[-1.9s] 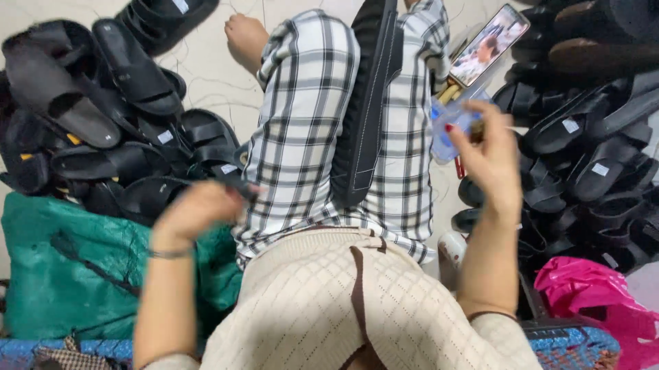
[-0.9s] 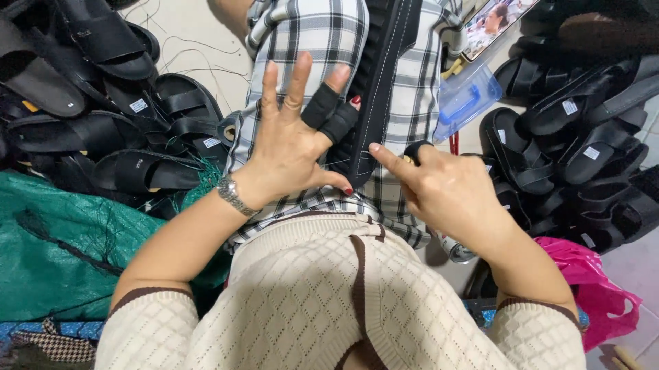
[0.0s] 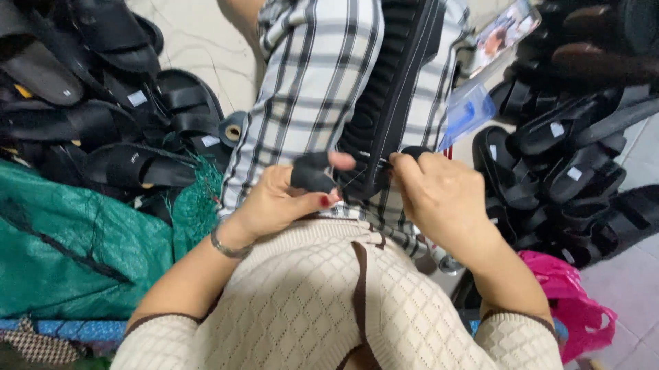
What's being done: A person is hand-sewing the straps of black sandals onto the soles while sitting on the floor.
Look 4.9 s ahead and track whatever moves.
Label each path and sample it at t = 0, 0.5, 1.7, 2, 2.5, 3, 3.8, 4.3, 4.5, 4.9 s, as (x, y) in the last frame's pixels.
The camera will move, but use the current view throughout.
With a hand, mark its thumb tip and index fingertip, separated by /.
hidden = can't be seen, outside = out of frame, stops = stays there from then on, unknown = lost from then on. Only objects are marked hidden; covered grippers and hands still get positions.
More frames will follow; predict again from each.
wooden-handled sewing awl: (399, 164) hidden (405, 172) (401, 168) (390, 175) (427, 183) (423, 196) (585, 171) (427, 188) (452, 181)
sewing thread: (352, 177) hidden hidden (355, 172) (359, 170) (370, 166) (383, 176) (353, 155) (383, 160) (376, 159)
left hand: (338, 201)/(340, 186) (367, 196)/(345, 178) (348, 198)/(372, 119) (355, 193)/(335, 175) (358, 195)/(353, 176) (370, 199)/(340, 140) (358, 188)/(357, 167) (197, 137)/(185, 127) (340, 177)/(316, 180) (354, 207)/(363, 189)
right hand: (397, 172)/(394, 159) (435, 191)/(411, 162) (399, 178)/(385, 153) (402, 174)/(395, 158) (392, 179)/(384, 166) (396, 192)/(399, 166) (415, 190)/(410, 177) (567, 170)/(581, 145) (405, 180)/(411, 153) (427, 180)/(419, 188)

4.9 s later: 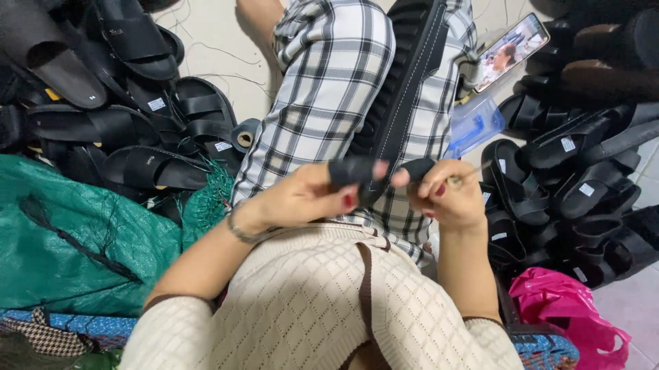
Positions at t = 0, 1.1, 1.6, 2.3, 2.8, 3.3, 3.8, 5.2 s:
wooden-handled sewing awl: (453, 183) (417, 170) (424, 163) (402, 169) (397, 168) (401, 168) (451, 203) (446, 197)
sewing thread: (380, 162) (358, 160) (358, 161) (360, 160) (362, 160) (365, 156) (378, 166) (377, 168)
left hand: (357, 205)/(366, 188) (280, 145)/(258, 76) (350, 193)/(384, 107) (351, 193)/(376, 110) (353, 177)/(356, 160) (361, 175)/(356, 166) (357, 199)/(342, 139) (334, 220)/(327, 212)
right hand: (429, 182)/(421, 190) (421, 181)/(409, 150) (420, 175)/(393, 153) (395, 173)/(381, 154) (393, 172)/(396, 164) (397, 169)/(387, 155) (427, 211)/(427, 175) (418, 191)/(414, 193)

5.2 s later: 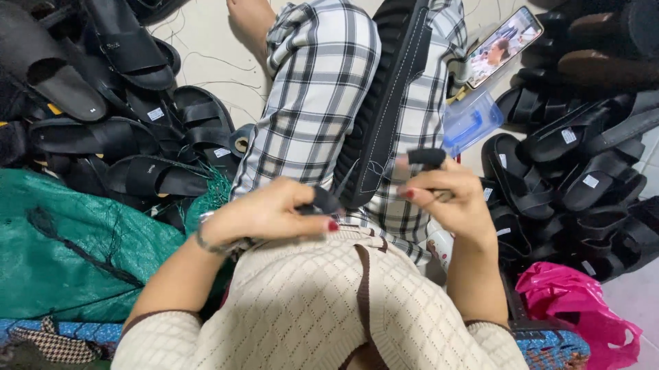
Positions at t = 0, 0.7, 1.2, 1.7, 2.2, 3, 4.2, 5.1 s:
wooden-handled sewing awl: (441, 194) (443, 144) (446, 170) (421, 160) (414, 161) (395, 159) hidden (410, 178)
sewing thread: (371, 168) (377, 166) (352, 161) (354, 162) (350, 164) (357, 153) (374, 159) (378, 158)
left hand: (329, 221)/(323, 214) (323, 225)/(294, 239) (224, 131)/(198, 113) (346, 194)/(377, 101) (346, 193)/(375, 108) (337, 179)/(346, 163) (358, 191)/(347, 154) (342, 168)/(341, 160)
right hand: (412, 190)/(408, 192) (418, 128)/(420, 142) (444, 172)/(432, 139) (415, 170)/(389, 148) (416, 178)/(386, 147) (394, 166)/(392, 158) (436, 198)/(404, 157) (417, 164)/(412, 155)

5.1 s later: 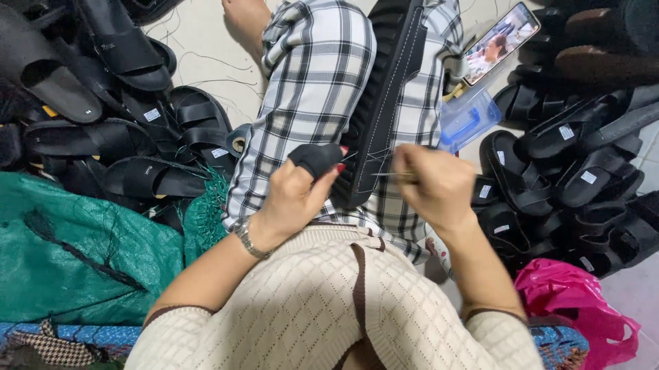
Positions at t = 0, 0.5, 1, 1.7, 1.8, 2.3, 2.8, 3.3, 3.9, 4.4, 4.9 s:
wooden-handled sewing awl: (408, 176) (419, 181) (466, 156) (424, 120) (424, 127) (445, 128) (448, 119) (425, 124) (408, 141) (417, 142) hidden
sewing thread: (375, 157) (381, 159) (380, 151) (379, 142) (381, 146) (369, 147) (356, 148) (344, 149) (346, 157) (351, 158) hidden
left hand: (339, 168)/(337, 160) (338, 174)/(311, 182) (368, 184)/(331, 185) (326, 195)/(300, 216) (328, 197)/(302, 217) (345, 199)/(322, 212) (339, 195)/(324, 196) (337, 192)/(331, 189) (327, 199)/(325, 191) (327, 200)/(318, 197) (265, 165)/(271, 151)
right hand: (415, 162)/(409, 153) (394, 178)/(407, 138) (454, 148)/(444, 153) (404, 118)/(401, 122) (405, 122)/(403, 127) (421, 115)/(422, 123) (427, 103)/(433, 111) (413, 96)/(417, 105) (403, 97)/(403, 110) (415, 99)/(415, 106) (434, 107)/(436, 104)

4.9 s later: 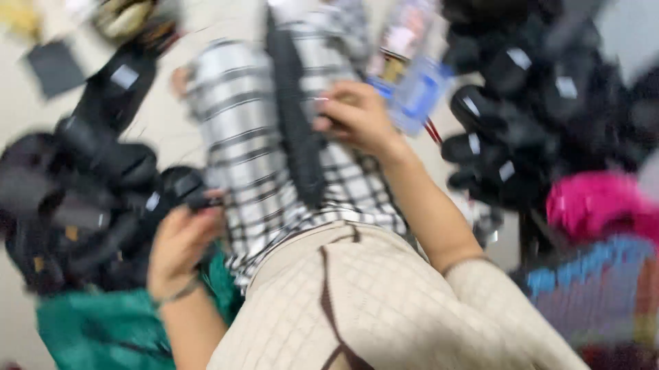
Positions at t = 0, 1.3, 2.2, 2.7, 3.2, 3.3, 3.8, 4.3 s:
wooden-handled sewing awl: hidden (383, 147) (360, 159) (359, 157) (356, 156) (356, 157) (342, 167) (336, 171)
sewing thread: hidden (197, 197) (314, 156) (312, 156) (304, 160) (304, 160) (308, 159) (311, 157)
left hand: (214, 217)/(216, 202) (118, 201)/(87, 177) (306, 204)/(281, 128) (305, 203)/(287, 117) (305, 198)/(288, 123) (308, 195)/(286, 124) (305, 194)/(283, 125) (283, 197)/(276, 189)
right hand: (323, 105)/(324, 102) (392, 149)/(378, 125) (350, 154)/(328, 137) (347, 159)/(317, 143) (346, 160)/(310, 143) (342, 161)/(308, 145) (320, 163)/(301, 150) (339, 134)/(332, 123)

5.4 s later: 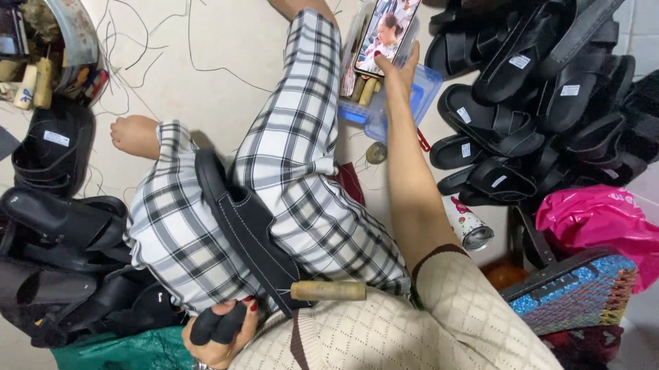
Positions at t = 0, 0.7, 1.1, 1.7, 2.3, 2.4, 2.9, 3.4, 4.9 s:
left hand: (248, 305)/(238, 309) (249, 305)/(246, 312) (244, 302)/(245, 308) (231, 300)/(253, 305) (227, 300)/(255, 303) (225, 302)/(254, 304) (229, 301)/(255, 304) (231, 301)/(255, 306) (254, 286)/(248, 294)
right hand: (377, 61)/(416, 42) (373, 83)/(411, 53) (370, 89)/(409, 51) (378, 64)/(410, 60) (379, 73)/(409, 58) (380, 71)/(407, 58) (385, 68)/(405, 58) (381, 67)/(409, 60) (377, 85)/(408, 61)

